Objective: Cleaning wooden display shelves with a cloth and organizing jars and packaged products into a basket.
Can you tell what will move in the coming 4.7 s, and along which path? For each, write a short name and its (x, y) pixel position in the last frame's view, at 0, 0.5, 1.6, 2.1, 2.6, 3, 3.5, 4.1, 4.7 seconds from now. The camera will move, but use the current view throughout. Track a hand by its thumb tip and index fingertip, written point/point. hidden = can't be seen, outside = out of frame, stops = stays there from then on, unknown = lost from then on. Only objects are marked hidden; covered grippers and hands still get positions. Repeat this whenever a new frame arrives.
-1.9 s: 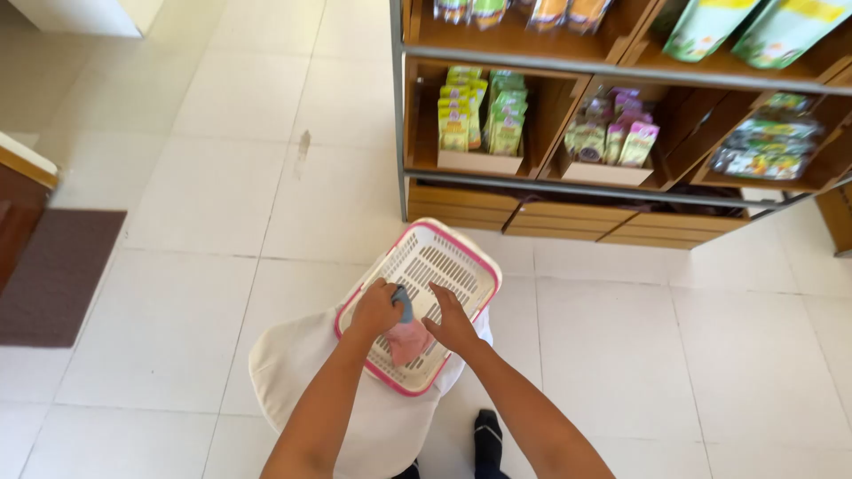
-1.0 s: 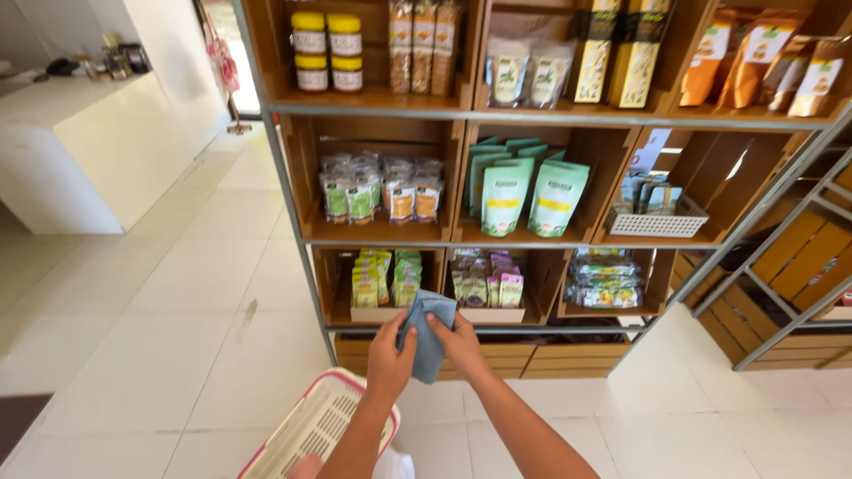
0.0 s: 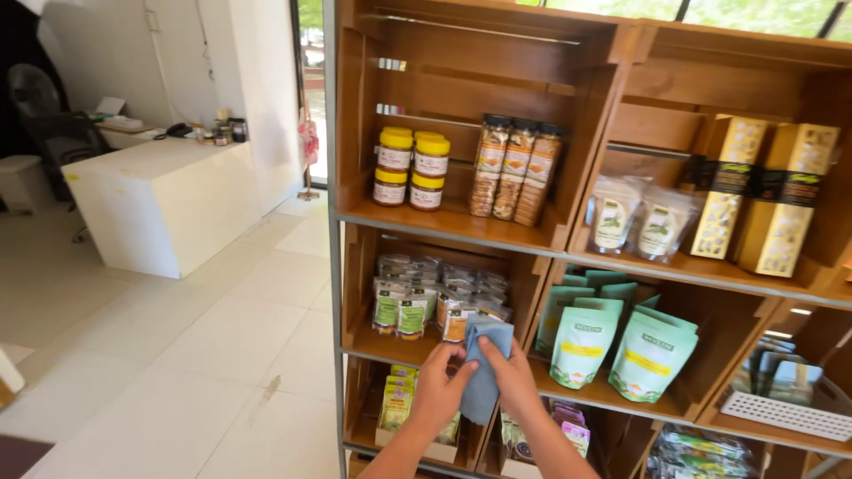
blue cloth: (483, 366) (478, 332) (479, 229) (484, 223) (499, 222) (473, 224) (406, 209) (399, 211) (473, 225)
left hand: (474, 366)/(468, 361) (495, 305)/(493, 301) (474, 222)/(479, 198) (481, 232)/(482, 210) (501, 225)/(503, 216) (465, 227)/(470, 213) (379, 215)/(385, 203) (372, 215)/(378, 200) (476, 221)/(487, 212)
right hand: (486, 343)/(484, 339) (528, 304)/(508, 288) (525, 217)/(541, 221) (484, 241)/(485, 214) (515, 239)/(507, 217) (478, 234)/(474, 215) (395, 219)/(389, 202) (391, 216)/(385, 201) (500, 235)/(492, 217)

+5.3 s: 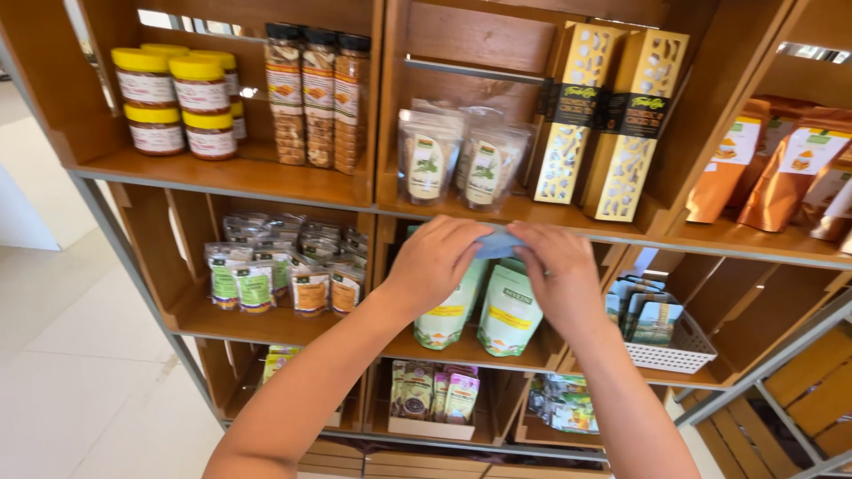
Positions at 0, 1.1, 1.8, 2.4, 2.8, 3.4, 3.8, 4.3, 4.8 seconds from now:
blue cloth: (495, 242) (550, 210) (544, 200) stops
yellow-lidded jar: (144, 79) (144, 79) (144, 79) (144, 79) (159, 85) (158, 83) (114, 84) (71, 255) (60, 471)
yellow-lidded jar: (200, 85) (200, 85) (200, 85) (200, 85) (210, 92) (194, 88) (157, 86) (135, 248) (143, 435)
left hand: (480, 242)/(491, 228) (497, 238)/(520, 221) (153, 245)/(157, 233) (88, 199)/(82, 176) (127, 107)/(98, 73) (146, 108)/(104, 46) (107, 113)/(24, 46) (58, 282)/outside outside/(26, 451)
right hand: (516, 249)/(508, 229) (573, 247)/(552, 224) (243, 273)/(222, 249) (172, 190)/(177, 144) (178, 115)/(212, 67) (164, 111)/(190, 57) (126, 117)/(140, 52) (96, 285)/(128, 217) (112, 477)/(144, 412)

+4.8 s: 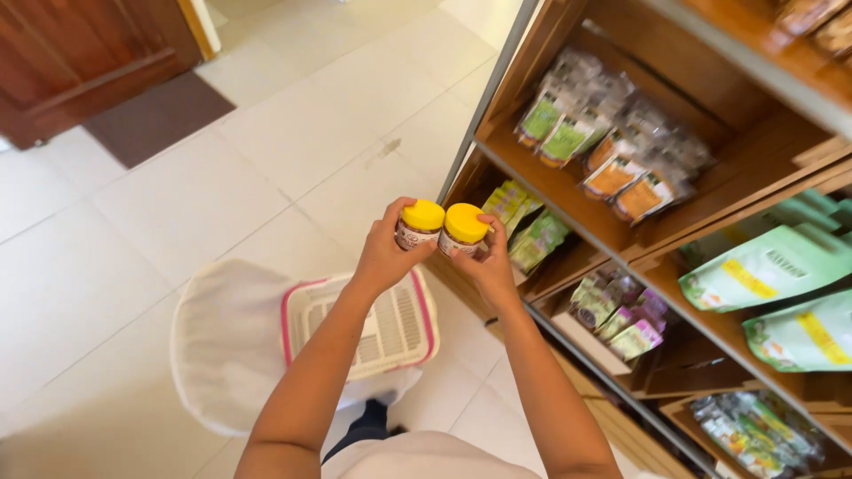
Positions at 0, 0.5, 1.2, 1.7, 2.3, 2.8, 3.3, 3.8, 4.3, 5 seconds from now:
yellow-lidded jar: (419, 225) (390, 280) (359, 292) (360, 295) (357, 288) stops
yellow-lidded jar: (463, 230) (425, 289) (385, 290) stops
left hand: (441, 248)/(418, 200) (406, 299)/(383, 259) (369, 302)/(353, 283) (368, 303)/(351, 288) (365, 305)/(365, 293) (435, 254)/(437, 242) (538, 143)/(545, 129) (634, 1)/outside outside outside
right hand: (449, 252)/(480, 215) (428, 286)/(444, 275) (387, 293)/(403, 292) (381, 298)/(396, 296) (390, 312)/(397, 305) (459, 256)/(457, 247) (583, 168)/(582, 149) outside outside outside

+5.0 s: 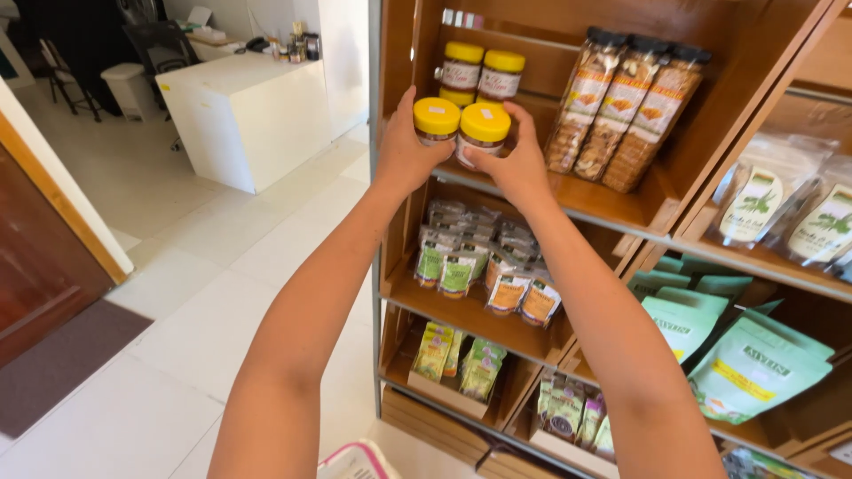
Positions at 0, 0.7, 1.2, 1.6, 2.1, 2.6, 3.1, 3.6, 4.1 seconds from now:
yellow-lidded jar: (435, 124) (337, 383) outside outside outside outside outside outside outside
yellow-lidded jar: (482, 134) (391, 369) outside outside outside outside outside hidden hidden
left hand: (448, 149)/(411, 91) (363, 399)/(326, 349) outside outside outside outside outside outside/(331, 476) (409, 437)/(412, 417)
right hand: (471, 157)/(506, 106) (381, 396)/(411, 331) outside/(388, 467) outside outside outside outside outside/(347, 458) (425, 409)/(428, 377)

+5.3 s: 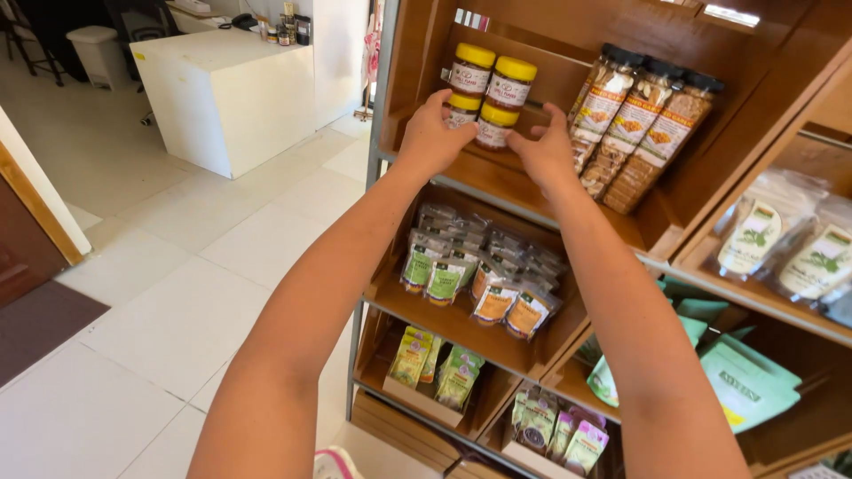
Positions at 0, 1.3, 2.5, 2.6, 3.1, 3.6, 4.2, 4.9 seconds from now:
yellow-lidded jar: (471, 69) (477, 50) (246, 464) outside outside outside outside (267, 476)
yellow-lidded jar: (511, 82) (518, 71) (316, 438) (310, 468) outside outside outside outside
yellow-lidded jar: (461, 112) (465, 99) (271, 464) outside outside outside outside outside
yellow-lidded jar: (495, 126) (496, 120) (323, 448) (318, 475) outside outside outside outside
left hand: (470, 129)/(447, 94) (473, 103)/(450, 37) outside/(211, 454) outside outside outside outside outside
right hand: (508, 135)/(549, 108) (493, 113)/(518, 92) outside/(323, 434) outside/(320, 454) outside outside outside outside/(302, 473)

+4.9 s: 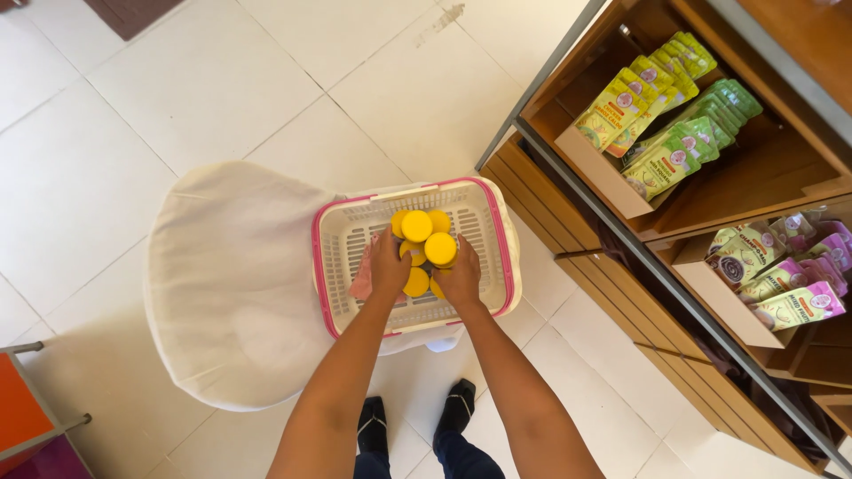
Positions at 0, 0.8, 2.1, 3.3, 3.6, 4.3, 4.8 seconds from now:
yellow-lidded jar: (417, 226) (424, 257) (424, 257) (424, 257) (424, 257) (424, 257) hidden
yellow-lidded jar: (441, 249) hidden (456, 289) (456, 289) (456, 289) (456, 289) hidden
left hand: (409, 252)/(393, 223) (687, 439)/(704, 413) unknown
right hand: (433, 266)/(458, 236) (671, 369)/(695, 321) unknown

